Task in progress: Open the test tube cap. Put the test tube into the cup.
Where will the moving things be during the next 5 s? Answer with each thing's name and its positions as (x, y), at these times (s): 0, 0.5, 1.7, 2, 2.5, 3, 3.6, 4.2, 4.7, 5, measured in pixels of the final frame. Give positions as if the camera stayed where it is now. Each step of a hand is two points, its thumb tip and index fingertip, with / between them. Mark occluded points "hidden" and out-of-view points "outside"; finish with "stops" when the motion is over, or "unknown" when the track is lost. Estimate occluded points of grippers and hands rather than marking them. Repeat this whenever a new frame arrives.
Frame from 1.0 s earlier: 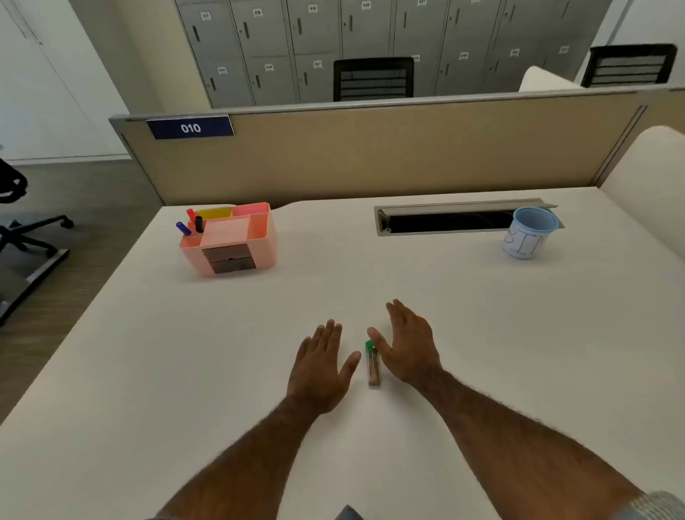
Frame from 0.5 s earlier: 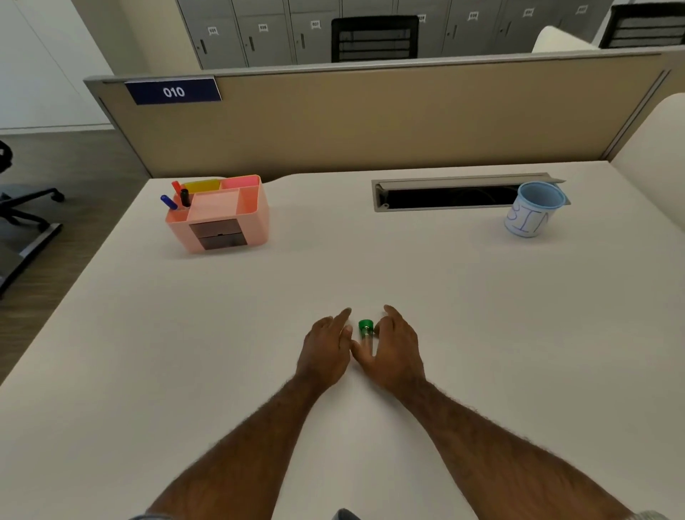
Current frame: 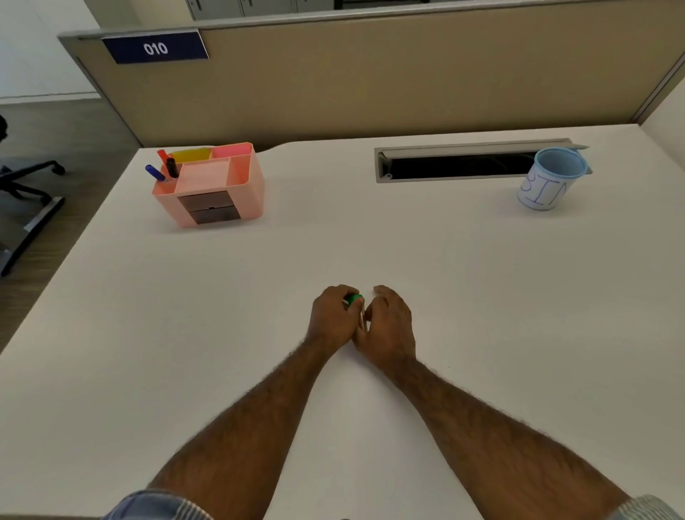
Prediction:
clear test tube: (363, 317) (358, 290) (357, 286) (376, 270) (512, 163) (590, 136) (576, 155) (574, 152) (551, 117) (457, 157)
green test tube cap: (354, 299) (346, 275) (347, 274) (327, 259) (334, 255) (334, 249) (334, 250) (334, 251) (339, 252) (342, 252)
left hand: (358, 299)/(357, 294) (354, 273)/(351, 270) (350, 261)/(346, 261) (341, 255)/(342, 256) (341, 255)/(347, 257) (344, 248)/(348, 251) (342, 249)/(347, 253) (342, 250)/(346, 253) (344, 249)/(348, 242) (344, 247)/(344, 240)
right hand: (358, 314)/(368, 314) (346, 289)/(358, 294) (354, 284)/(349, 293) (375, 271)/(367, 272) (511, 165)/(522, 160) (590, 131)/(596, 137) (573, 154)/(592, 147) (574, 150)/(588, 150) (549, 121)/(543, 126) (461, 159)/(449, 159)

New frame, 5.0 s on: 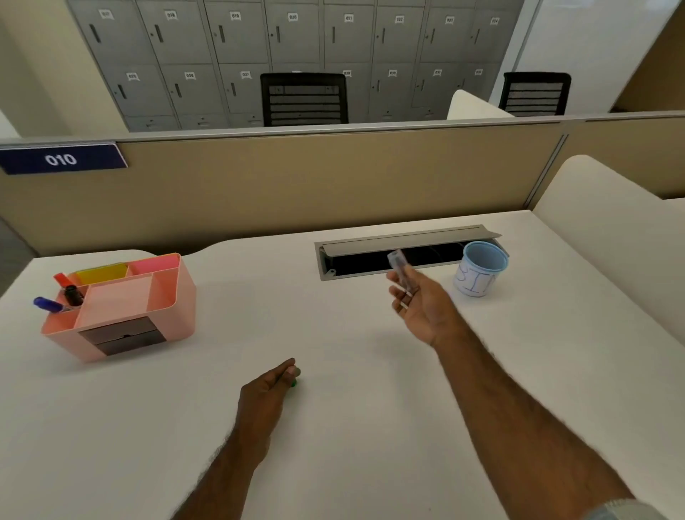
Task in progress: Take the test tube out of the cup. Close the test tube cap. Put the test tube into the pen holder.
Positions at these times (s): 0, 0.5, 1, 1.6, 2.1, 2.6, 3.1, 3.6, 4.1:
clear test tube: (401, 270) (316, 386) (303, 390) (303, 387) (302, 382) (303, 379) (279, 378) (210, 331) (122, 292)
green test tube cap: (293, 382) (287, 371) (286, 369) (287, 373) (283, 371) (286, 369) (276, 365) (202, 310) (126, 267)
left hand: (295, 370)/(295, 362) (282, 364)/(285, 355) (279, 365)/(283, 354) (281, 369)/(283, 358) (276, 370)/(279, 360) (278, 364)/(284, 359) (270, 358)/(276, 354) (138, 336)/(132, 334) (94, 344)/(72, 325)
right hand: (404, 268)/(393, 268) (319, 382)/(308, 386) (307, 391)/(298, 391) (298, 387)/(299, 380) (294, 388)/(298, 372) (290, 386)/(297, 364) (274, 379)/(271, 388) (200, 326)/(209, 308) (117, 291)/(127, 261)

